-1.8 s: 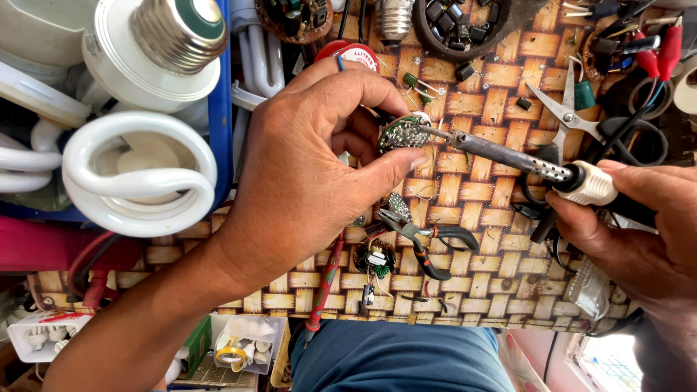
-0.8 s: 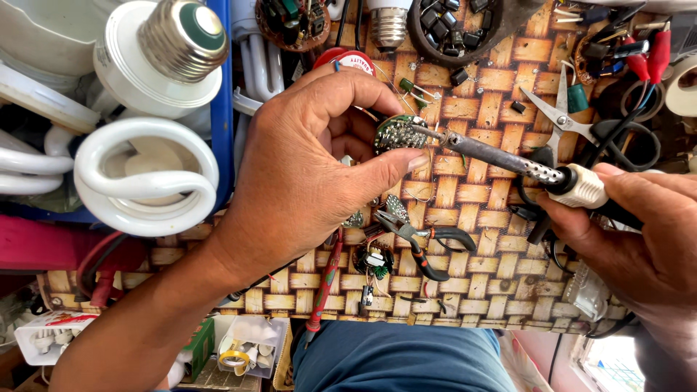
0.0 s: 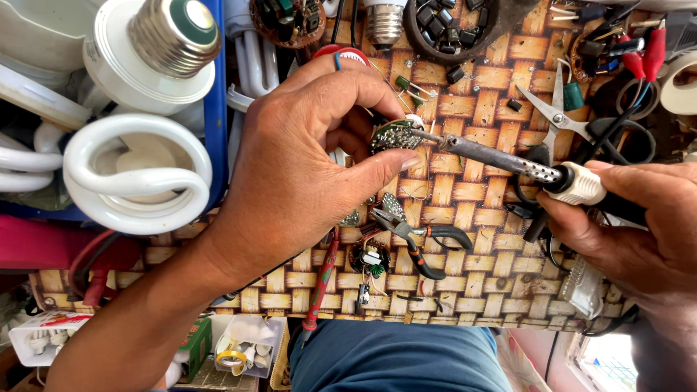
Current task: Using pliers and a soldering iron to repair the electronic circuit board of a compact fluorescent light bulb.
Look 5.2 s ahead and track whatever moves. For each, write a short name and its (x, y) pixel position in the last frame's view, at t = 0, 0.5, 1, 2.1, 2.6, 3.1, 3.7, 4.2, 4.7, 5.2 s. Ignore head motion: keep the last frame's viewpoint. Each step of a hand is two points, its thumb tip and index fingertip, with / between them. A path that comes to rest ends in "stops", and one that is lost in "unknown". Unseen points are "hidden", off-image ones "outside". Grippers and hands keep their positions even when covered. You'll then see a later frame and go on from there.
round green circuit board: (396, 136) (398, 140) (398, 140) (398, 128) (405, 131) (421, 136) (431, 163) (418, 139) (414, 128) (406, 130)
soldering iron with white collar: (568, 182) (574, 183) (574, 182) (587, 181) (613, 185) (609, 186) (613, 184) (607, 185) (600, 178) (594, 175)
left hand: (415, 155)/(402, 122) (413, 157)/(401, 126) (409, 156)/(400, 126) (417, 151)/(406, 111) (426, 136)/(418, 108) (411, 141)/(414, 113) (390, 198)/(403, 171) (448, 164)/(418, 102) (430, 152)/(415, 104) (415, 151)/(408, 110)
right hand: (547, 210)/(603, 167) (545, 206)/(584, 161) (546, 209)/(587, 160) (565, 208)/(612, 156) (585, 212)/(631, 159) (576, 211)/(598, 173) (584, 212)/(604, 173) (579, 213)/(627, 164) (578, 204)/(632, 159) (564, 195)/(596, 159)

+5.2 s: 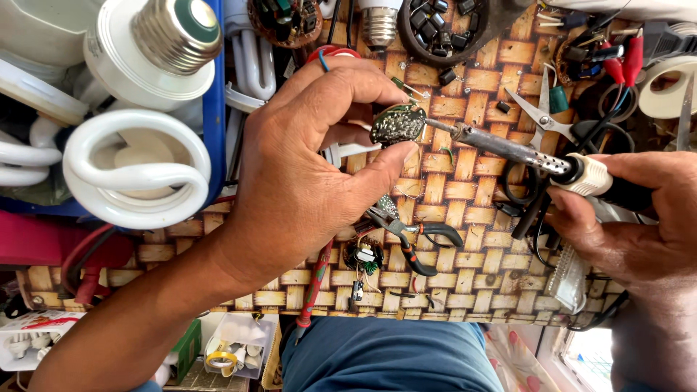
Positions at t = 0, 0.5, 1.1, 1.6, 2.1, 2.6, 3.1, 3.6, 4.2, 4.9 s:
soldering iron with white collar: (577, 172) (574, 172) (571, 173) (574, 173) (574, 174) (565, 171) (562, 171) (558, 170) (564, 175) (552, 175)
left hand: (407, 146)/(401, 105) (401, 149)/(407, 109) (400, 152)/(409, 111) (406, 154)/(409, 112) (414, 159)/(407, 113) (412, 157)/(408, 107) (409, 158)/(405, 105) (410, 158)/(405, 104) (416, 153)/(410, 91) (414, 152)/(407, 95)
right hand: (549, 192)/(579, 157) (551, 197)/(580, 160) (551, 198)/(595, 155) (549, 198)/(579, 157) (549, 200)/(571, 162) (545, 189)/(599, 160) (541, 190)/(597, 159) (537, 192)/(578, 152) (539, 205)/(579, 150) (531, 197)/(589, 161)

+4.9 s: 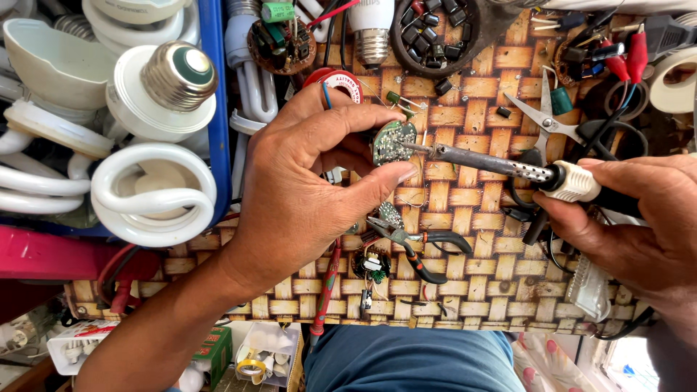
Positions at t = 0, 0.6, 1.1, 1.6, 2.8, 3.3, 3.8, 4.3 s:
soldering iron with white collar: (563, 180) (561, 180) (564, 179) (581, 180) (555, 183) (552, 182) stops
right hand: (542, 202)/(601, 163) (541, 203)/(597, 163) (538, 205)/(577, 160) (553, 204)/(595, 160) (534, 201)/(586, 171) (532, 199)/(590, 175) (526, 193)/(584, 173) (529, 196)/(580, 173)

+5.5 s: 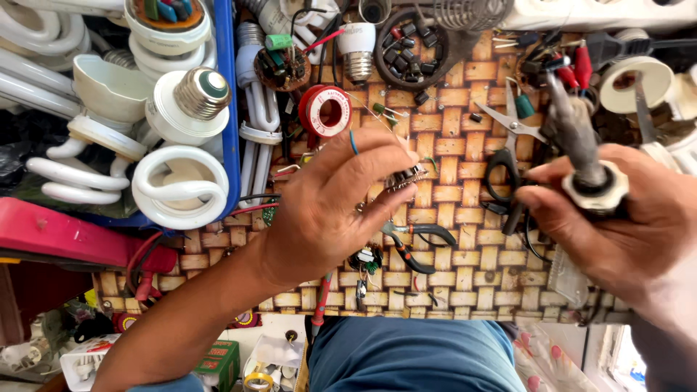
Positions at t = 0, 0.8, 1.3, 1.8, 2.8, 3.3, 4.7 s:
round green circuit board: (404, 177) (483, 241) (489, 242) (462, 220) (450, 229) (465, 244) (457, 247)
soldering iron with white collar: (594, 185) (555, 219) (553, 214) (514, 185) (509, 182) (518, 185) (526, 200)
left hand: (412, 184)/(409, 157) (496, 257)/(494, 237) (507, 257)/(504, 233) (485, 236)/(467, 209) (471, 246)/(451, 217) (487, 273)/(463, 236) (478, 276)/(474, 232)
right hand: (521, 202)/(538, 180) (505, 245)/(509, 228) (510, 240)/(516, 223) (482, 213)/(487, 197) (468, 213)/(473, 203) (481, 229)/(478, 213) (473, 246)/(488, 233)

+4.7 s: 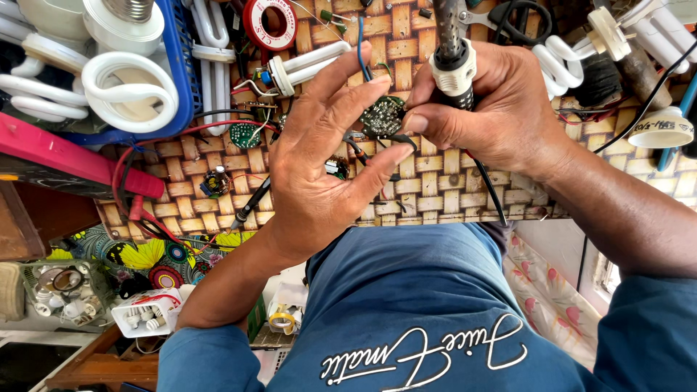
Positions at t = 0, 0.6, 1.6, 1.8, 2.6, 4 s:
round green circuit board: (383, 117) (378, 120) (294, 84) (296, 88) (303, 92) (476, 32)
soldering iron with white collar: (453, 68) (448, 81) (431, 51) (425, 52) (413, 46) (432, 49)
left hand: (402, 140)/(380, 85) (398, 144)/(381, 85) (318, 107)/(284, 61) (318, 112)/(289, 64) (320, 115)/(299, 66) (444, 41)/outside
right hand: (404, 119)/(420, 107) (405, 128)/(416, 114) (423, 76)/(466, 97) (414, 77)/(430, 57) (411, 69)/(415, 12) (451, 75)/outside

